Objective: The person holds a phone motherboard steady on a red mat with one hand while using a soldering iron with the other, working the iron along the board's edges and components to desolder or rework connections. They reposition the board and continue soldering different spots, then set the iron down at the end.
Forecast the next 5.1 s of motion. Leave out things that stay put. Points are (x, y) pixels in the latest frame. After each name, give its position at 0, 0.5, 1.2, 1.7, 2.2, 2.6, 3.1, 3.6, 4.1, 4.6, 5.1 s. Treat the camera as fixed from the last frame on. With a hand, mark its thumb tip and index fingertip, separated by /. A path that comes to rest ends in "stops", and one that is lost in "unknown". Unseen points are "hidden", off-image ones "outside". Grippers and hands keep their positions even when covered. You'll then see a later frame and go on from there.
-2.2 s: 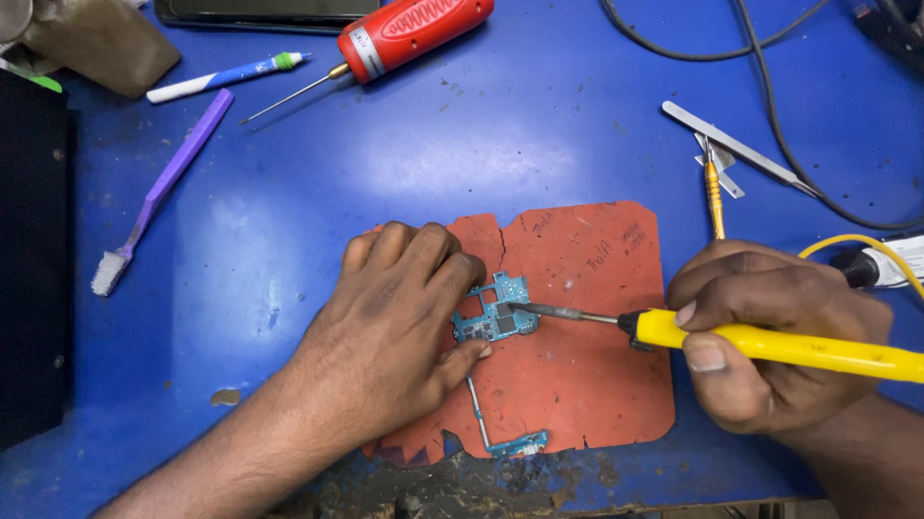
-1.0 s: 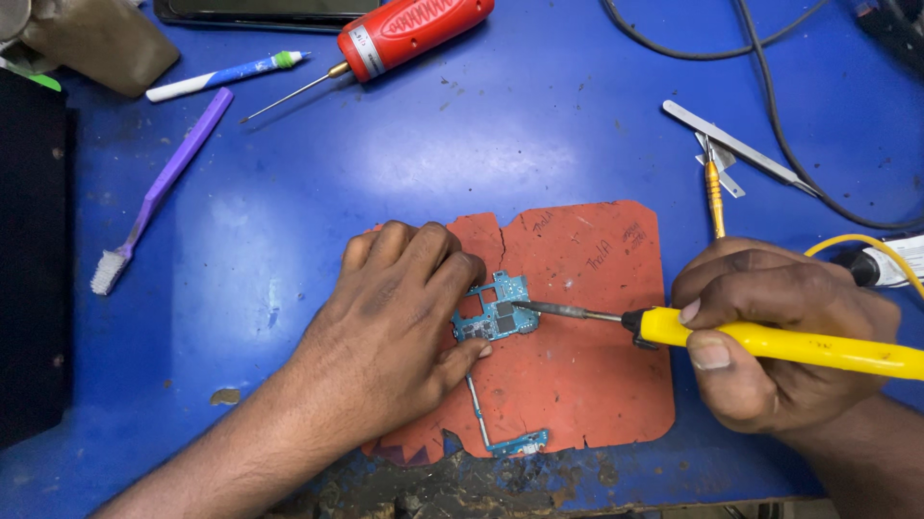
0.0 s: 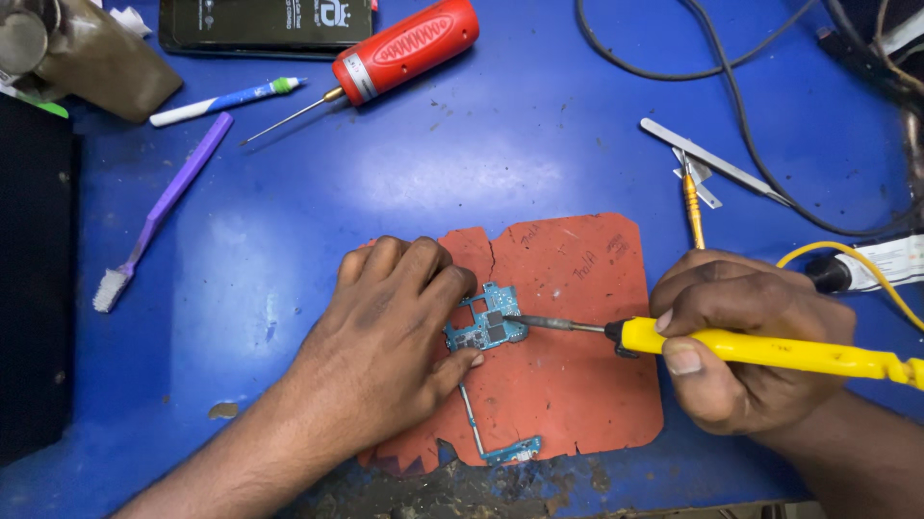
yellow soldering iron: (703, 343) (807, 407) (919, 454) (920, 463) (907, 462) (810, 418) (790, 399) (858, 416) (835, 410) (759, 384) (726, 379)
blue phone motherboard: (489, 323) (506, 359) (539, 379) (543, 378) (543, 374) (517, 353) (507, 349) (530, 359) (527, 352) (497, 342) (483, 337)
left hand: (473, 368)/(467, 292) (485, 414)/(475, 325) (523, 435)/(495, 344) (529, 441)/(501, 344) (530, 432)/(506, 336) (502, 404)/(488, 322) (496, 401)/(481, 321) (516, 413)/(504, 331) (513, 406)/(501, 328) (487, 389)/(473, 314) (478, 387)/(459, 310)
right hand: (678, 332)/(687, 310) (765, 388)/(774, 363) (852, 432)/(861, 403) (862, 441)/(869, 410) (848, 437)/(856, 409) (765, 401)/(777, 375) (751, 382)/(759, 358) (816, 399)/(823, 372) (787, 387)/(799, 360) (722, 368)/(730, 344) (698, 364)/(705, 339)

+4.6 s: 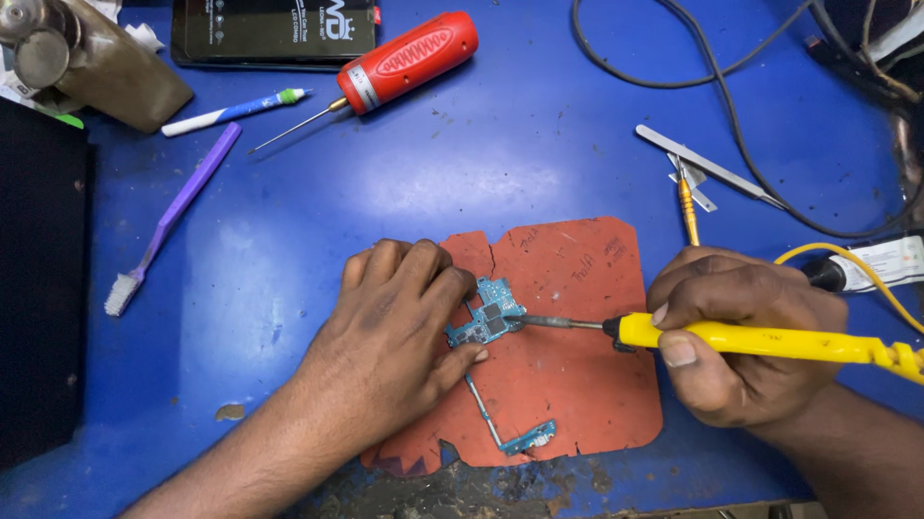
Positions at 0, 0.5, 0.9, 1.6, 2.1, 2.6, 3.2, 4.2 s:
yellow soldering iron: (699, 336) (673, 333) (678, 335) (752, 361) (765, 386) (736, 387) (695, 362) (795, 410)
blue phone motherboard: (487, 316) (474, 313) (479, 314) (503, 327) (499, 349) (496, 351) (490, 331) (512, 358)
left hand: (478, 358)/(465, 292) (470, 357)/(453, 289) (471, 357)/(456, 290) (491, 375)/(477, 306) (447, 402)/(506, 313) (494, 415)/(483, 300) (479, 385)/(473, 278) (492, 420)/(482, 312)
right hand: (669, 324)/(677, 305) (649, 322)/(657, 302) (652, 324)/(661, 303) (714, 350)/(721, 330) (730, 370)/(738, 351) (704, 371)/(711, 350) (664, 353)/(670, 334) (749, 384)/(761, 362)

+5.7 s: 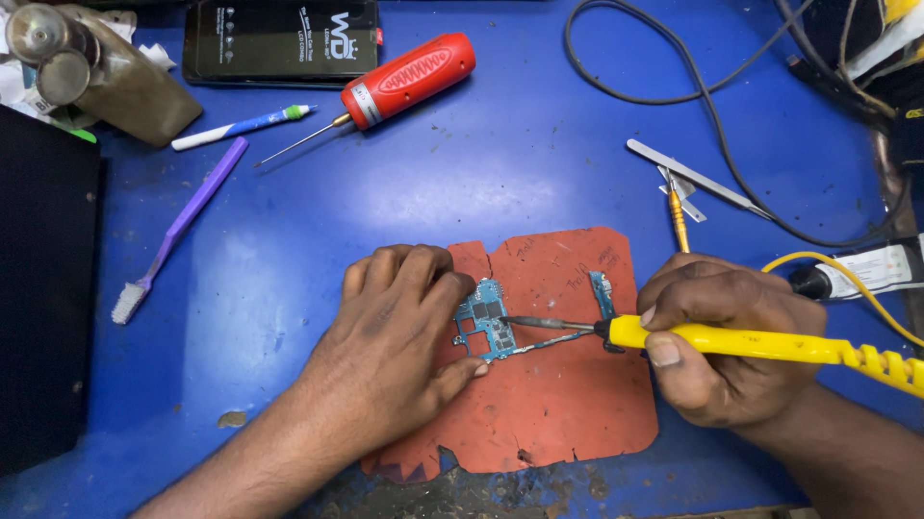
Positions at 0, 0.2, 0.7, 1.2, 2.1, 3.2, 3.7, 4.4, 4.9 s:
yellow soldering iron: (687, 337) (697, 341) (696, 337) (672, 335) (695, 344) (680, 334) (709, 345) (684, 332) (690, 335)
right hand: (657, 323)/(667, 307) (666, 326)/(676, 310) (662, 326)/(675, 307) (642, 322)/(653, 306) (662, 331)/(671, 315) (650, 321)/(661, 305) (676, 330)/(687, 315) (655, 322)/(663, 305) (661, 323)/(670, 307)

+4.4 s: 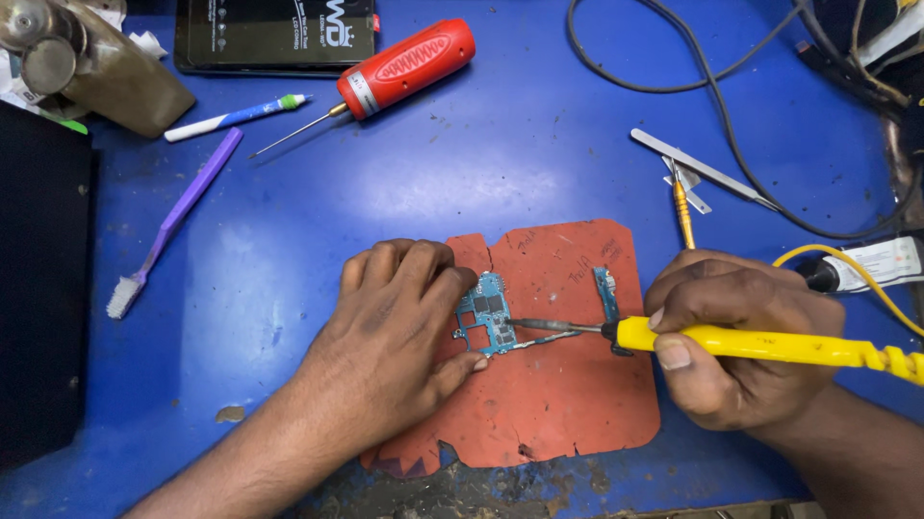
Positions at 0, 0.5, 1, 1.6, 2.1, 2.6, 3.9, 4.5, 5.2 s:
yellow soldering iron: (697, 340) (704, 344) (772, 363) (756, 365) (728, 350) (761, 363) (755, 358) (747, 352) (725, 347)
blue phone motherboard: (488, 314) (489, 315) (515, 327) (515, 327) (505, 320) (520, 327) (518, 322) (511, 324) (503, 318)
left hand: (470, 372)/(466, 277) (474, 373)/(468, 277) (497, 391)/(490, 288) (497, 389)/(490, 289) (488, 380)/(483, 283) (502, 388)/(495, 287) (500, 383)/(493, 283) (494, 386)/(488, 284) (486, 379)/(479, 281)
right hand: (665, 329)/(673, 309) (672, 330)/(682, 312) (731, 350)/(742, 330) (716, 349)/(727, 329) (691, 341)/(702, 322) (716, 350)/(729, 331) (712, 344)/(724, 325) (710, 338)/(722, 319) (693, 333)/(704, 315)

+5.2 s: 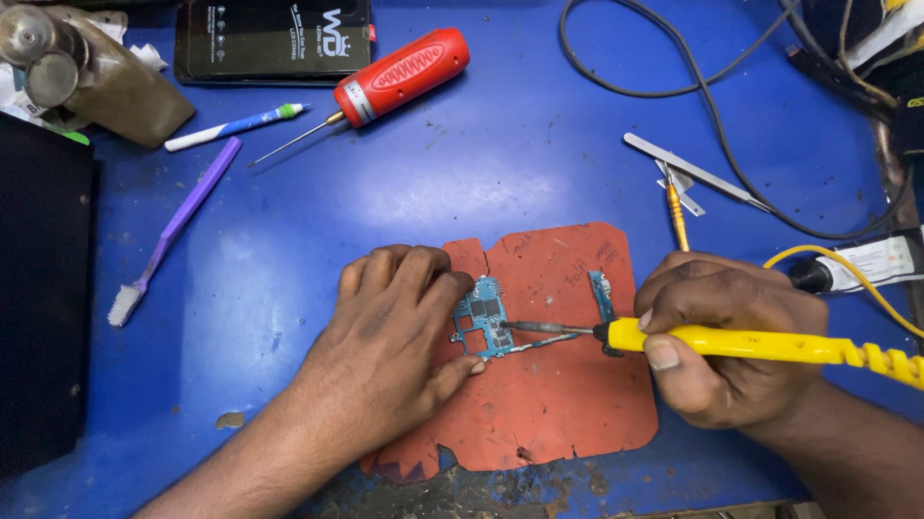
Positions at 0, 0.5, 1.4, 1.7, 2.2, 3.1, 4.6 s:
yellow soldering iron: (686, 340) (680, 340) (673, 346) (676, 348) (710, 357) (665, 348) (673, 351)
right hand: (657, 327)/(666, 310) (648, 330)/(657, 313) (642, 333)/(650, 316) (644, 337)/(653, 320) (675, 344)/(684, 329) (635, 337)/(643, 321) (641, 339)/(652, 322)

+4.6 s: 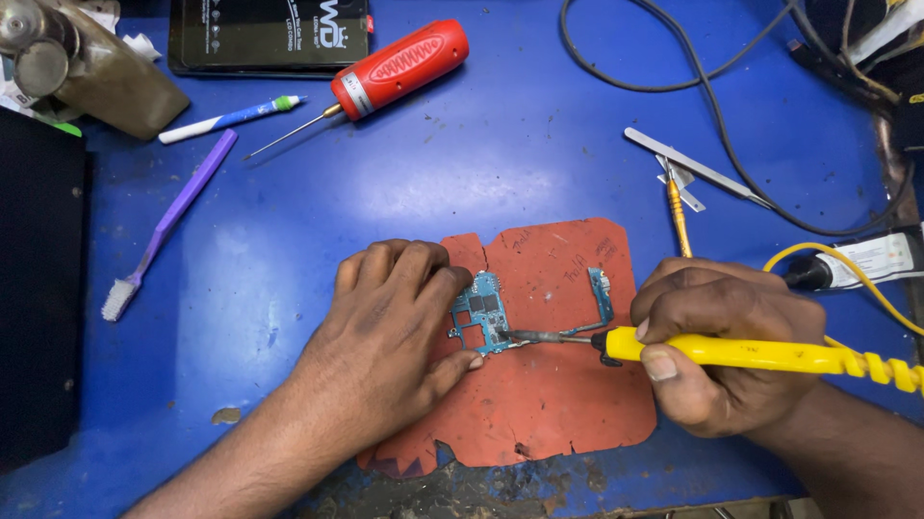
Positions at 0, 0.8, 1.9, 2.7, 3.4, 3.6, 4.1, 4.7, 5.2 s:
yellow soldering iron: (686, 349) (638, 335) (630, 337) (632, 336) (625, 329) (628, 330) (629, 337) (647, 340) (675, 346)
blue phone motherboard: (484, 314) (465, 308) (463, 310) (462, 307) (458, 305) (459, 305) (461, 307) (469, 308) (482, 308)
left hand: (468, 370)/(460, 277) (452, 361)/(443, 276) (451, 362)/(441, 277) (449, 360)/(440, 274) (446, 357)/(437, 274) (447, 357)/(437, 274) (450, 358)/(440, 274) (455, 361)/(447, 272) (466, 364)/(459, 271)
right hand: (652, 336)/(664, 319) (610, 328)/(618, 309) (601, 326)/(613, 308) (604, 325)/(615, 306) (597, 318)/(609, 300) (601, 320)/(613, 302) (604, 322)/(615, 306) (616, 330)/(630, 310) (640, 337)/(655, 313)

